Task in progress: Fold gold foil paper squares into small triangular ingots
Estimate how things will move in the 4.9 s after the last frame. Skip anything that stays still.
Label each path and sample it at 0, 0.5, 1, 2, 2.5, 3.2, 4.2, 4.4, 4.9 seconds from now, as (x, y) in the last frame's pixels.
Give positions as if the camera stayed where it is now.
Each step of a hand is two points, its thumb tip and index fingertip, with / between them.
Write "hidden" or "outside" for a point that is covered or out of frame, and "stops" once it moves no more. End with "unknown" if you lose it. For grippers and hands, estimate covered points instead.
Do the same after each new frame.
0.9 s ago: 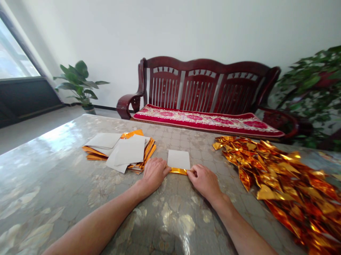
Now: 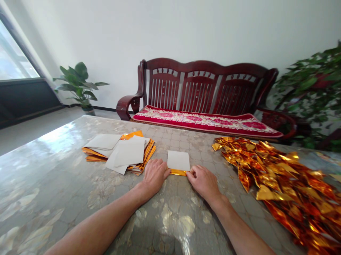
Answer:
gold foil paper square with white back: (178, 163) (179, 163) (178, 162) (171, 163) (172, 167) (181, 165) stops
left hand: (170, 168)/(164, 172) (169, 169)/(165, 171) (175, 179)/(178, 177) (171, 183)/(173, 183) (178, 189)/(184, 187) (174, 171)/(179, 170) (174, 170)/(171, 175) (175, 172)/(173, 174) (177, 174)/(174, 176)
right hand: (190, 172)/(193, 177) (190, 172)/(192, 177) (190, 171)/(192, 173) (196, 171)/(195, 168) (185, 171)/(185, 171) (192, 176)/(182, 171) (186, 175)/(185, 176) stops

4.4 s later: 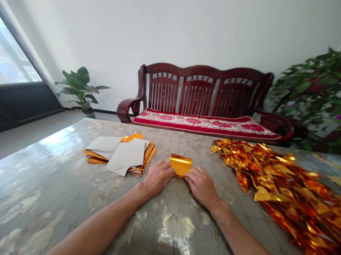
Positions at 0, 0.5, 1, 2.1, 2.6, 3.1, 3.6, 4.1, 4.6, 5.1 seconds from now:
left hand: (175, 174)/(173, 176) (177, 176)/(173, 178) (173, 171)/(172, 175) (171, 173)/(170, 173) (176, 182)/(176, 182) (169, 187)/(174, 180) (170, 180)/(171, 180) (174, 173)/(172, 176) (172, 171)/(173, 168) (172, 170)/(172, 161)
right hand: (186, 177)/(184, 177) (185, 177)/(184, 179) (186, 175)/(185, 178) (187, 176)/(186, 177) (182, 179)/(180, 180) (193, 180)/(188, 184) (189, 178)/(189, 181) (190, 172)/(189, 175) (195, 171)/(193, 161) (195, 171)/(194, 162)

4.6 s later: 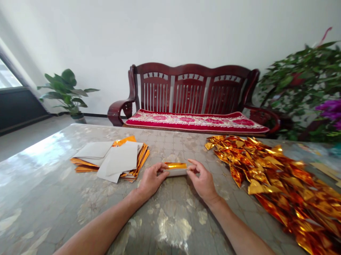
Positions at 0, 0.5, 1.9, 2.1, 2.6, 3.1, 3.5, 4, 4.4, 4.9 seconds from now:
gold foil paper square with white back: (176, 169) (176, 170) (176, 169) (177, 168) (175, 171) (175, 166) (174, 168) (170, 167) stops
left hand: (167, 173)/(167, 169) (166, 171)/(166, 162) (164, 170)/(163, 166) (162, 169)/(163, 168) (161, 171)/(166, 170) (164, 169)/(167, 162) (170, 176)/(170, 177) (169, 176)/(168, 180) (168, 176)/(167, 181) (166, 176)/(165, 182)
right hand: (189, 170)/(188, 160) (190, 170)/(189, 161) (189, 169)/(186, 163) (192, 166)/(185, 164) (182, 177)/(179, 171) (184, 176)/(176, 170) (188, 178)/(174, 171) (186, 177)/(180, 174) (182, 177)/(181, 180) (182, 177)/(181, 178)

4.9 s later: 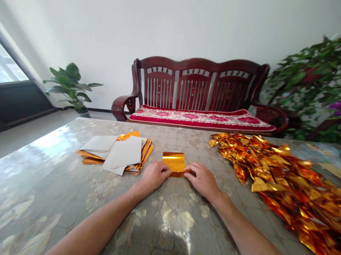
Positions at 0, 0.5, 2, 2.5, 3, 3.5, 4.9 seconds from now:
left hand: (169, 170)/(168, 176) (168, 172)/(165, 178) (167, 171)/(161, 175) (167, 170)/(162, 174) (173, 179)/(177, 177) (170, 183)/(174, 180) (169, 175)/(170, 175)

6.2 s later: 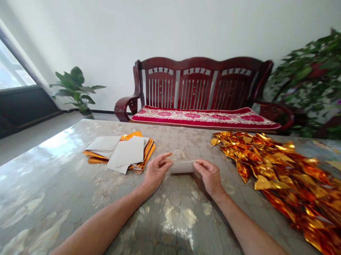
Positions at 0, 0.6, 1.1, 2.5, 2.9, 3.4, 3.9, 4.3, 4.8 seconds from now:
gold foil paper square with white back: (182, 166) (182, 168) (181, 169) (184, 181) (182, 187) (182, 169) (178, 165) stops
left hand: (172, 163)/(171, 153) (176, 166)/(177, 168) (180, 170)/(177, 173) (173, 171)/(177, 178) (174, 171)/(181, 175) (172, 169)/(179, 166) (175, 172)/(177, 171) (174, 174)/(174, 176) (170, 169)/(169, 172)
right hand: (194, 163)/(193, 166) (188, 168)/(186, 168) (187, 169)/(184, 171) (187, 172)/(185, 156) (186, 169)/(184, 170) (193, 170)/(188, 171) (194, 174)/(187, 174) (184, 175)/(183, 176) (185, 171)/(184, 173)

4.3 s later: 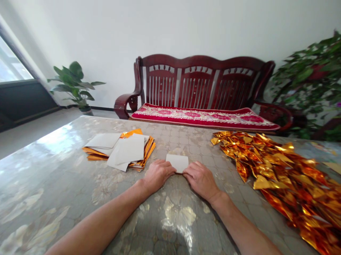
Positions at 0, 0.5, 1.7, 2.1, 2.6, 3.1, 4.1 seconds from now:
left hand: (175, 172)/(174, 174) (171, 168)/(169, 170) (169, 165)/(163, 167) (170, 166)/(163, 166) (173, 174)/(173, 175) (171, 179)/(174, 179) (167, 181)/(171, 174)
right hand: (184, 173)/(183, 175) (185, 170)/(184, 171) (187, 169)/(187, 173) (187, 169)/(188, 172) (184, 170)/(183, 170) (181, 175)/(179, 175) (195, 178)/(187, 176)

